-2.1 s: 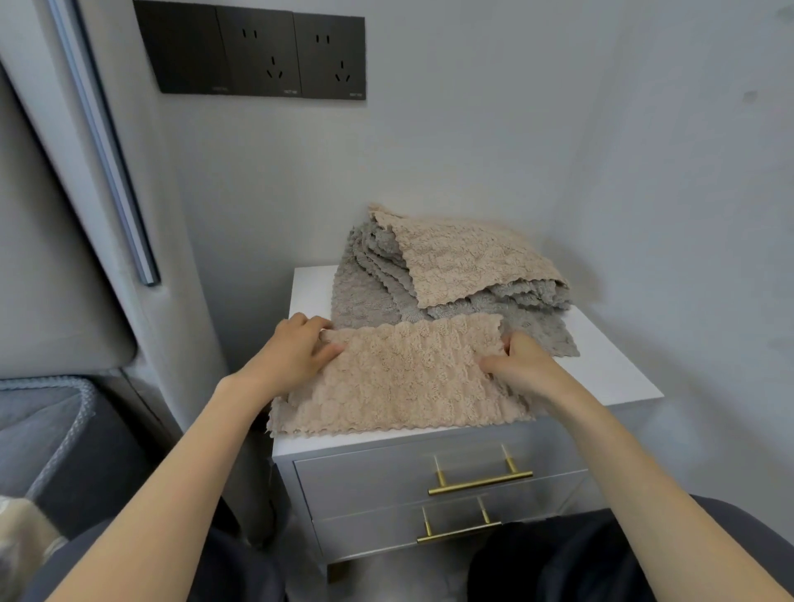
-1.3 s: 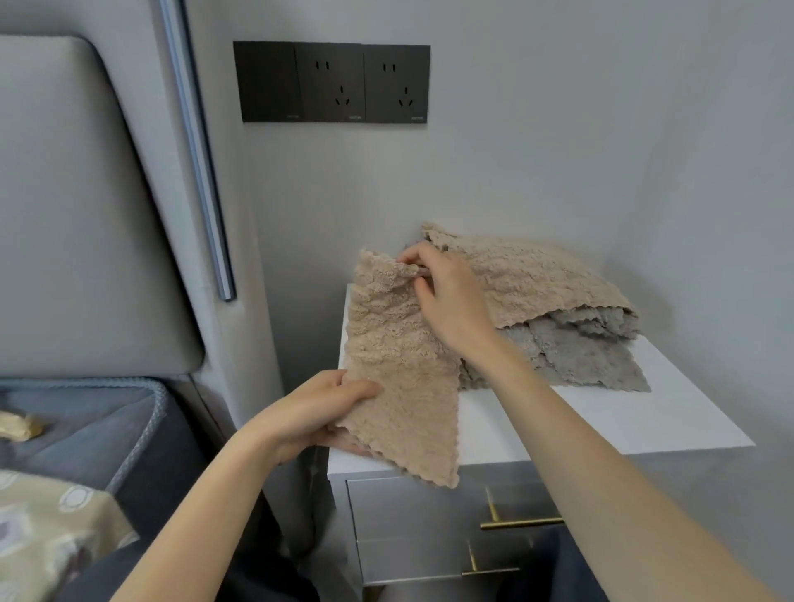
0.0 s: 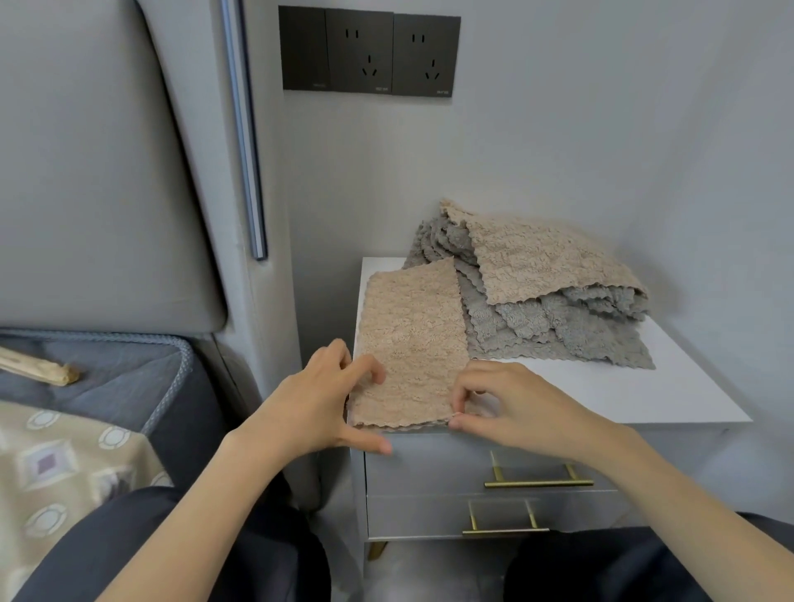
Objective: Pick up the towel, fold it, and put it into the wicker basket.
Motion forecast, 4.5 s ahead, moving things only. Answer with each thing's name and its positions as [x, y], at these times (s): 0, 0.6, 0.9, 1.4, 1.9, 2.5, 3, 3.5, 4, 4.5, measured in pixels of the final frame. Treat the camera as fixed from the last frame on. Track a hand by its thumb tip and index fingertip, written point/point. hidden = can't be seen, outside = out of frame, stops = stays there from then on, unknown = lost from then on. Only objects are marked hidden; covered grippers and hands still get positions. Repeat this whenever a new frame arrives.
left hand: [392, 451]/[385, 381] [377, 419]/[385, 409] [374, 397]/[370, 398] [370, 379]/[350, 390] [376, 376]/[376, 377] [369, 376]/[369, 365] [374, 368]/[349, 399] [376, 366]/[380, 354] [375, 403]/[399, 392] [375, 382]/[389, 359]
right hand: [448, 423]/[459, 419] [458, 439]/[461, 422] [454, 400]/[457, 402] [454, 378]/[450, 370] [453, 413]/[426, 397] [465, 387]/[448, 371] [467, 364]/[467, 362] [463, 357]/[454, 354] [465, 408]/[444, 384] [473, 380]/[452, 357]

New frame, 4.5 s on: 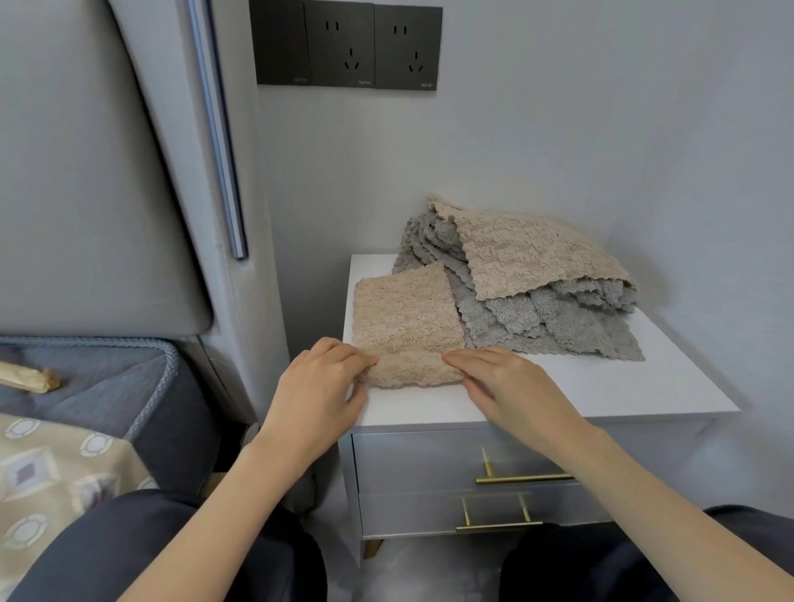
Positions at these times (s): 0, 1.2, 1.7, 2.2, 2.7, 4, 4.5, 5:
beige textured towel: [406, 330] [401, 349] [400, 353] [404, 357] [407, 361] [409, 365] [411, 371] [406, 373]
left hand: [362, 382]/[377, 357] [352, 388]/[381, 381] [347, 377]/[366, 368] [365, 373]/[367, 363] [364, 350]/[354, 349] [370, 370]/[367, 360] [362, 356]/[350, 373] [368, 359]/[350, 375]
right hand: [462, 377]/[441, 354] [427, 382]/[407, 382] [458, 398]/[443, 377] [452, 376]/[439, 361] [447, 354]/[457, 348] [454, 363]/[438, 349] [451, 348]/[437, 355] [445, 357]/[454, 367]

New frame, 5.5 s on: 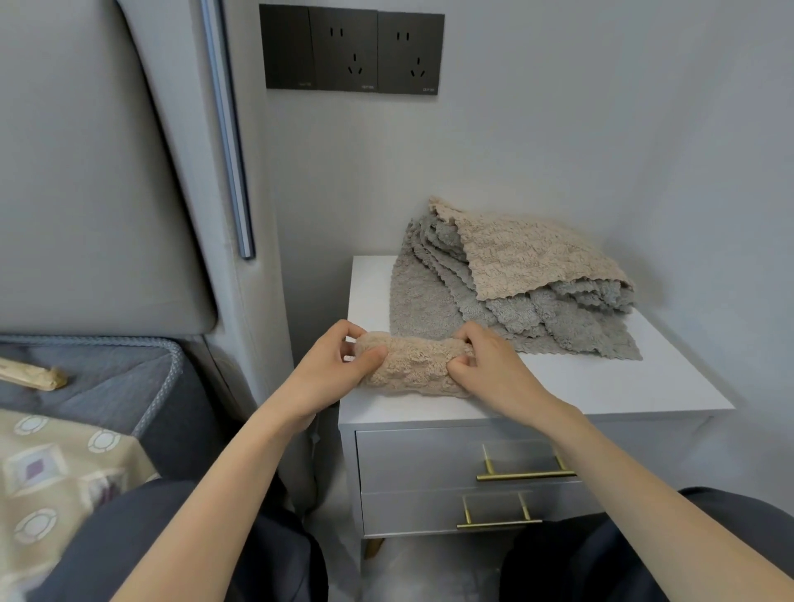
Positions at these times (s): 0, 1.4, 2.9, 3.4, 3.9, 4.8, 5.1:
beige textured towel: [413, 365] outside outside outside outside hidden hidden
left hand: [386, 346]/[374, 344] outside outside outside outside [564, 296]/[591, 273] [450, 279]/[469, 261]
right hand: [453, 360]/[454, 354] outside outside outside outside [689, 395]/[663, 380] [559, 309]/[546, 300]

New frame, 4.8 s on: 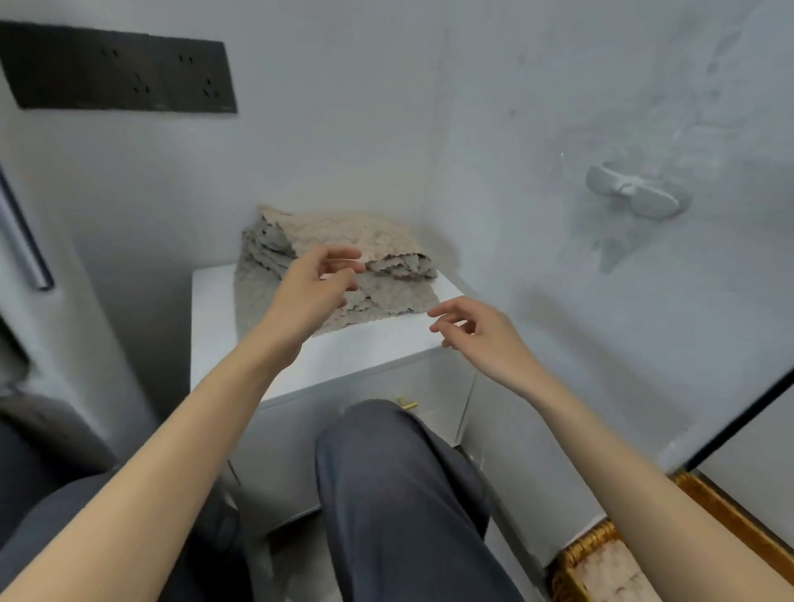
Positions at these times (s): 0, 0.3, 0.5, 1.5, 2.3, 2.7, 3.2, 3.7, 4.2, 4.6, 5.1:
beige textured towel: [347, 235] [347, 235] [347, 235] [320, 279] [319, 295] [287, 271] [296, 345] stops
left hand: [346, 270]/[361, 251] [266, 274]/[279, 256] [254, 284]/[263, 267] [270, 289]/[272, 292] [215, 283]/[222, 293] [136, 235]/[146, 247] [198, 325]/[205, 329] [197, 316]/[186, 334] [198, 331]/[188, 345] [198, 341]/[173, 340] [281, 341]/[271, 310]
right hand: [443, 322]/[429, 316] [366, 283]/[358, 278] [358, 275]/[358, 277] [323, 294]/[333, 330] [387, 259]/[390, 269] [388, 222]/[394, 223] [363, 292]/[367, 294] [371, 283]/[379, 294] [369, 295]/[374, 295] [373, 299]/[379, 288] [288, 339]/[280, 312]

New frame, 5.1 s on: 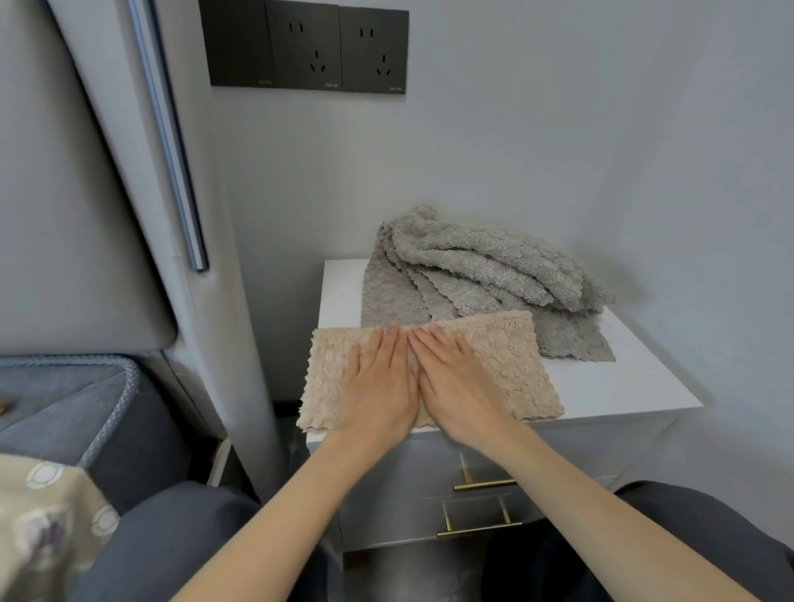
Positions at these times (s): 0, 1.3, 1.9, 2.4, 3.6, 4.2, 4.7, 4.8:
beige textured towel: [426, 370] [429, 373] [389, 343] [390, 349] [389, 349] [386, 338] stops
left hand: [407, 360]/[400, 321] [376, 345]/[350, 344] [379, 361]/[377, 375] [374, 377]/[341, 385] [369, 433]/[374, 406] [350, 384]/[348, 393] [339, 368]/[331, 373] [340, 383]/[345, 377]
right hand: [417, 361]/[410, 325] [517, 340]/[526, 336] [397, 260]/[382, 246] [392, 332]/[382, 324] [428, 424]/[414, 405] [428, 400]/[432, 397] [426, 375]/[434, 379] [428, 379]/[429, 369]

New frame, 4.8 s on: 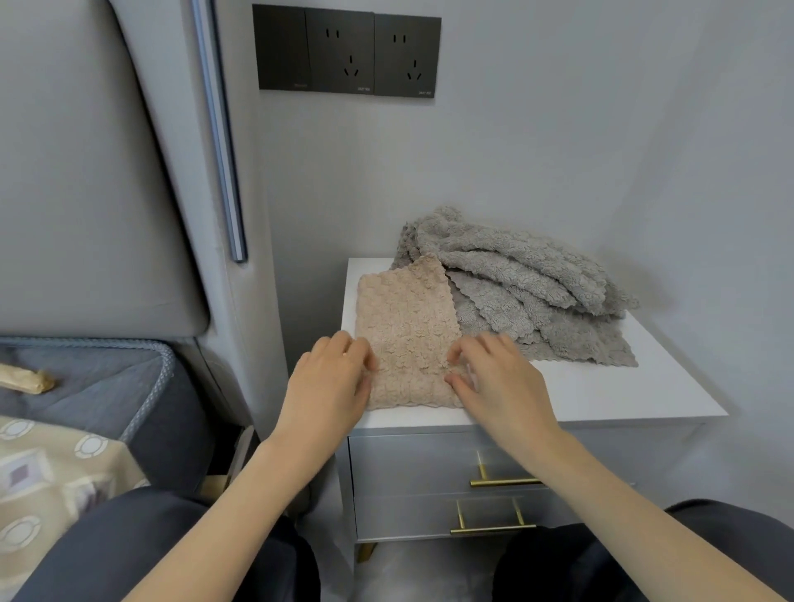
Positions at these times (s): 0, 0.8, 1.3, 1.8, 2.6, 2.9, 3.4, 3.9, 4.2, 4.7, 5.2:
beige textured towel: [408, 336] [409, 338] [408, 335] [411, 340] [410, 339] [410, 339] [411, 342] [414, 348] [413, 345] [410, 345] [411, 355]
left hand: [364, 375]/[369, 369] [369, 401]/[372, 381] [363, 380]/[367, 372] [361, 363]/[349, 360] [353, 413]/[382, 392] [356, 419]/[373, 388] [367, 366]/[377, 357] [368, 351]/[361, 344] [370, 365]/[394, 364] [369, 383]/[382, 367] [358, 366]/[369, 349]
right hand: [449, 374]/[451, 365] [458, 415]/[445, 395] [464, 377]/[449, 372] [460, 363]/[466, 363] [452, 416]/[432, 387] [460, 401]/[451, 378] [465, 370]/[454, 369] [465, 358]/[467, 346] [434, 382]/[411, 360] [455, 391]/[447, 365] [463, 373]/[453, 354]

